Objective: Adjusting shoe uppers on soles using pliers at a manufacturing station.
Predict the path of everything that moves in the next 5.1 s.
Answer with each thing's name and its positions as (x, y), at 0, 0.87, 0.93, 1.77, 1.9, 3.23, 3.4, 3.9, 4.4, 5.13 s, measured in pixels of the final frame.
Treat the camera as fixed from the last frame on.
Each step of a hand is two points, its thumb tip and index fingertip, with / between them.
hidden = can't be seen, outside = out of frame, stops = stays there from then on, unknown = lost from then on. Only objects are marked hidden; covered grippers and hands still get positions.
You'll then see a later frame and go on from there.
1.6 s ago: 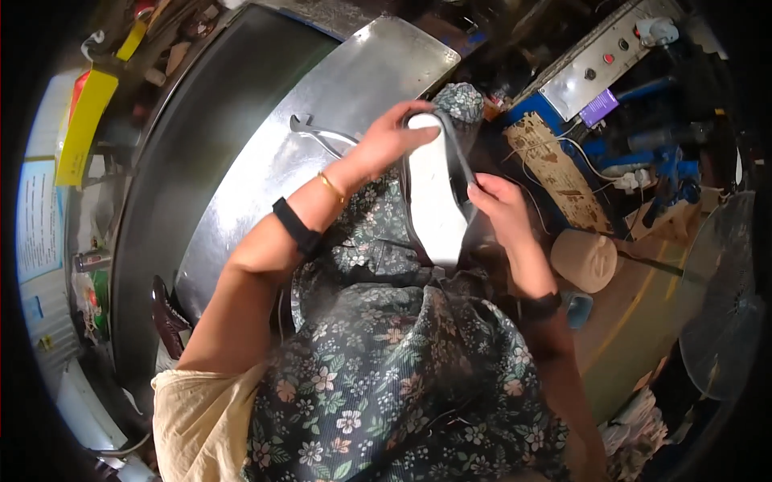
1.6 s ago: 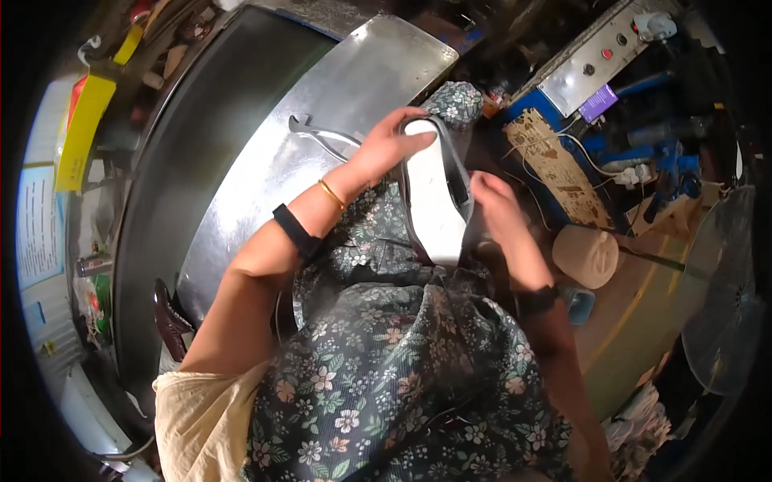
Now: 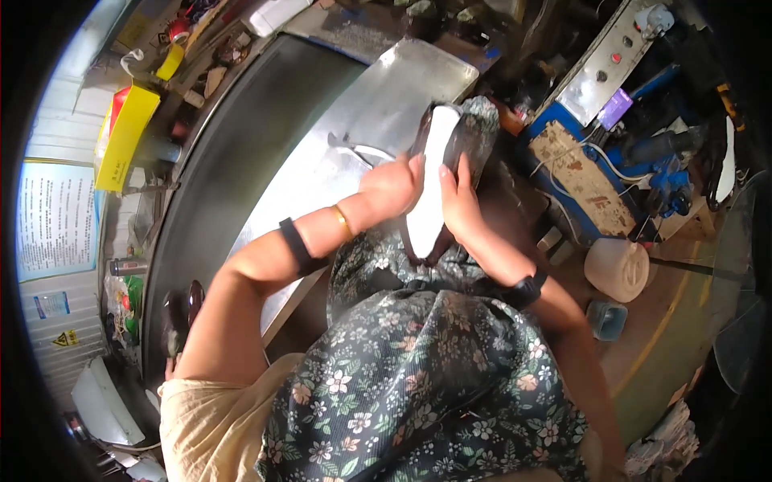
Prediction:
brown leather shoe on last: (434, 183) (434, 182) (430, 179) (337, 143) (351, 147) (353, 149) (351, 137) (402, 101) hidden hidden
brown leather shoe on last: (720, 163) (720, 163) (720, 163) (715, 139) (719, 149) (410, 60) (373, 17) (375, 9) stops
left hand: (418, 157)/(404, 166) (449, 110)/(445, 119) (445, 105)/(441, 116) (349, 204)/(334, 160) (363, 213)/(362, 181) (326, 157)/(316, 147) (360, 149)/(329, 131) (378, 106)/(372, 97) (391, 194)/(390, 177) (436, 209)/(439, 193)
right hand: (444, 165)/(464, 150) (464, 105)/(467, 103) (460, 99)/(459, 95) (678, 120)/(688, 114) (704, 153)/(723, 148) (441, 61)/(432, 52) (362, 29)/(374, 10) (412, 132)/(427, 93) (716, 154)/(734, 140) (703, 144)/(720, 132)

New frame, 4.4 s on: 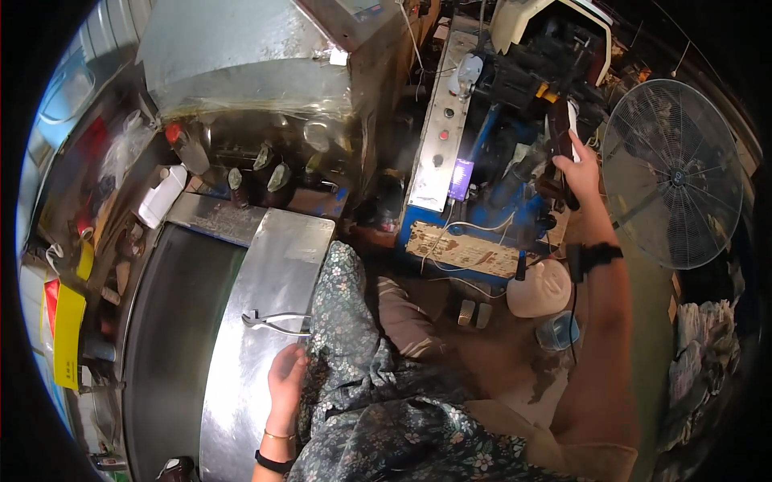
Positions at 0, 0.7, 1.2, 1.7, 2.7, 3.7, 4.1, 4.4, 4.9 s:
brown leather shoe on last: (563, 147) (554, 142) (554, 114) (550, 127) (516, 204) stops
brown leather shoe on last: outside outside outside outside (341, 347) (342, 349) (343, 338) (352, 348) (312, 347)
left hand: (306, 359)/(299, 346) (345, 357)/(342, 343) (300, 361)/(293, 349) outside (324, 286)/(344, 295) (329, 317)/(318, 298) (334, 303)/(325, 287) (330, 303)/(328, 288) (299, 312)/(290, 314)
right hand: (556, 158)/(568, 130) (541, 159)/(552, 134) (540, 128)/(544, 114) (465, 167)/(463, 153) (336, 314)/(332, 297) (351, 318)/(345, 335) (341, 318)/(358, 319) (355, 330)/(349, 321) (318, 328)/(335, 312)

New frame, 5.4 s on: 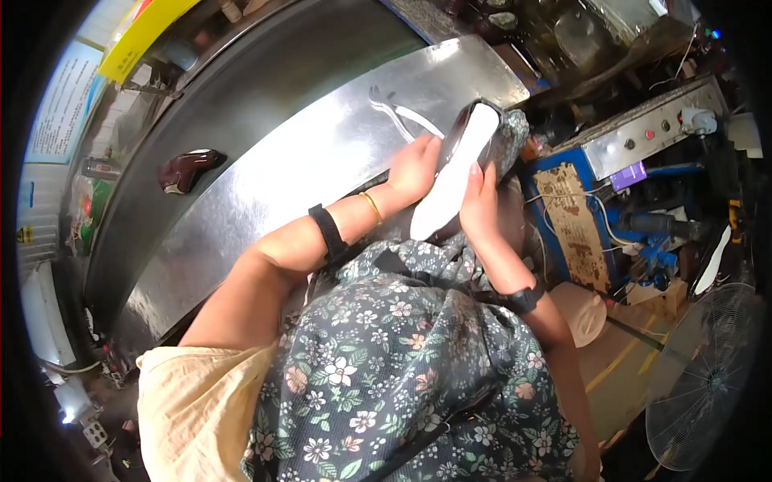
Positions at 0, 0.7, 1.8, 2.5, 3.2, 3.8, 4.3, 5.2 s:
brown leather shoe on last: (710, 259) (710, 259) (710, 259) (662, 180) (470, 232) (517, 38) stops
brown leather shoe on last: (456, 172) (454, 185) (423, 144) (345, 125) (345, 125) (368, 111) (701, 216) (721, 252)
left hand: (434, 142)/(433, 148) (466, 113)/(472, 141) (411, 152)/(413, 147) (469, 160)/(473, 158) (482, 179)/(476, 158) (365, 80)/(372, 88) (441, 182)/(448, 169) (444, 185)/(449, 181)
right hand: (474, 168)/(487, 159) (506, 116)/(485, 117) (568, 109)/(560, 101) (628, 215)/(661, 205) (538, 216)/(511, 203) (449, 105)/(463, 82) (672, 245)/(698, 230) (696, 244)/(714, 238)

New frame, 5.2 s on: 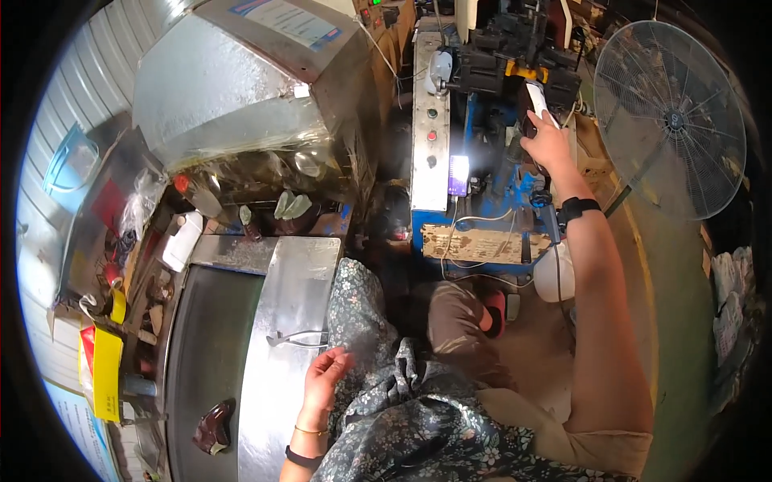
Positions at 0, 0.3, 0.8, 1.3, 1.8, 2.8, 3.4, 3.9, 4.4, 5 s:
brown leather shoe on last: (537, 114) (532, 105) (531, 85) (532, 98) (543, 134) stops
brown leather shoe on last: (215, 428) (215, 428) (215, 428) (207, 424) (206, 410) (332, 366) (354, 345) (350, 350) (372, 344) (350, 351)
left hand: (341, 358)/(344, 351) (346, 354)/(350, 347) (330, 349)/(332, 344) (232, 403)/(207, 403) (223, 395)/(203, 416) (335, 293)/(354, 289) (345, 308)/(338, 295) (344, 321)/(339, 308) (355, 311)/(348, 302) (326, 315)/(325, 329)
right hand: (527, 140)/(531, 112) (523, 128)/(525, 101) (522, 108)/(522, 83) (512, 117)/(505, 99) (496, 313)/(498, 307) (339, 314)/(336, 299) (379, 309)/(371, 322) (363, 328)/(373, 328) (385, 331)/(388, 331) (346, 336)/(360, 310)

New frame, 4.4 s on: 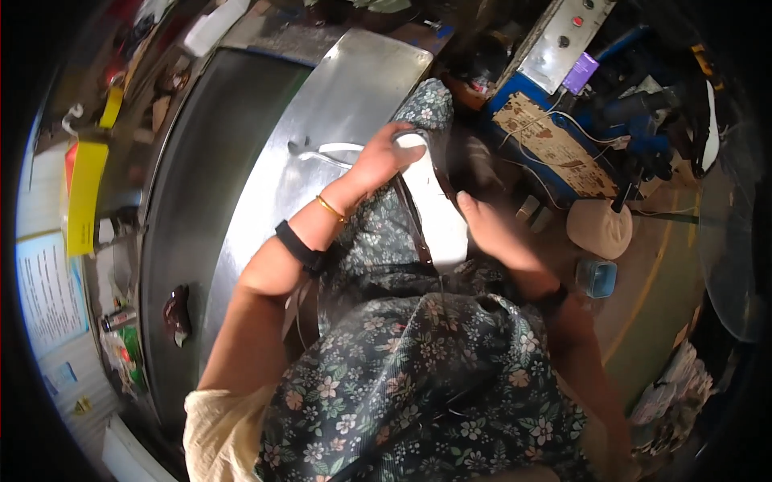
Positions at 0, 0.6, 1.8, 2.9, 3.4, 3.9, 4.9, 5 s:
brown leather shoe on last: (706, 130) (706, 130) (706, 130) (685, 107) (368, 176) (414, 147) (340, 33) (340, 33)
brown leather shoe on last: (432, 201) (395, 196) (415, 198) (286, 180) (286, 180) (286, 160) (685, 85) (696, 93)
left hand: (423, 148)/(414, 133) (383, 139)/(372, 155) (416, 137)/(411, 129) (375, 228)/(374, 207) (299, 134)/(352, 117) (311, 166)/(270, 150) (348, 206)/(347, 188) (339, 203)/(338, 191)
right hand: (449, 190)/(446, 189) (399, 176)/(425, 149) (424, 92)/(405, 111) (668, 122)/(694, 109) (444, 203)/(449, 122) (483, 133)/(455, 120) (675, 129)/(694, 100) (683, 127)/(705, 103)

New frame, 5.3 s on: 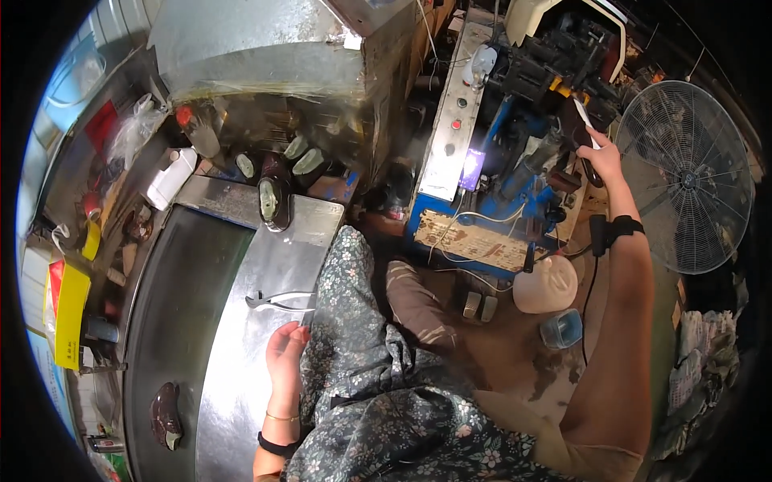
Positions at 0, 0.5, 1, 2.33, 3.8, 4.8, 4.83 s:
brown leather shoe on last: (584, 139) (574, 138) (567, 120) hidden (565, 162) stops
brown leather shoe on last: (165, 416) (165, 416) (165, 416) (165, 416) (360, 329) (364, 333) (365, 333)
right hand: (584, 149)/(589, 122) (559, 161)/(569, 134) (561, 136)/(570, 113) unknown

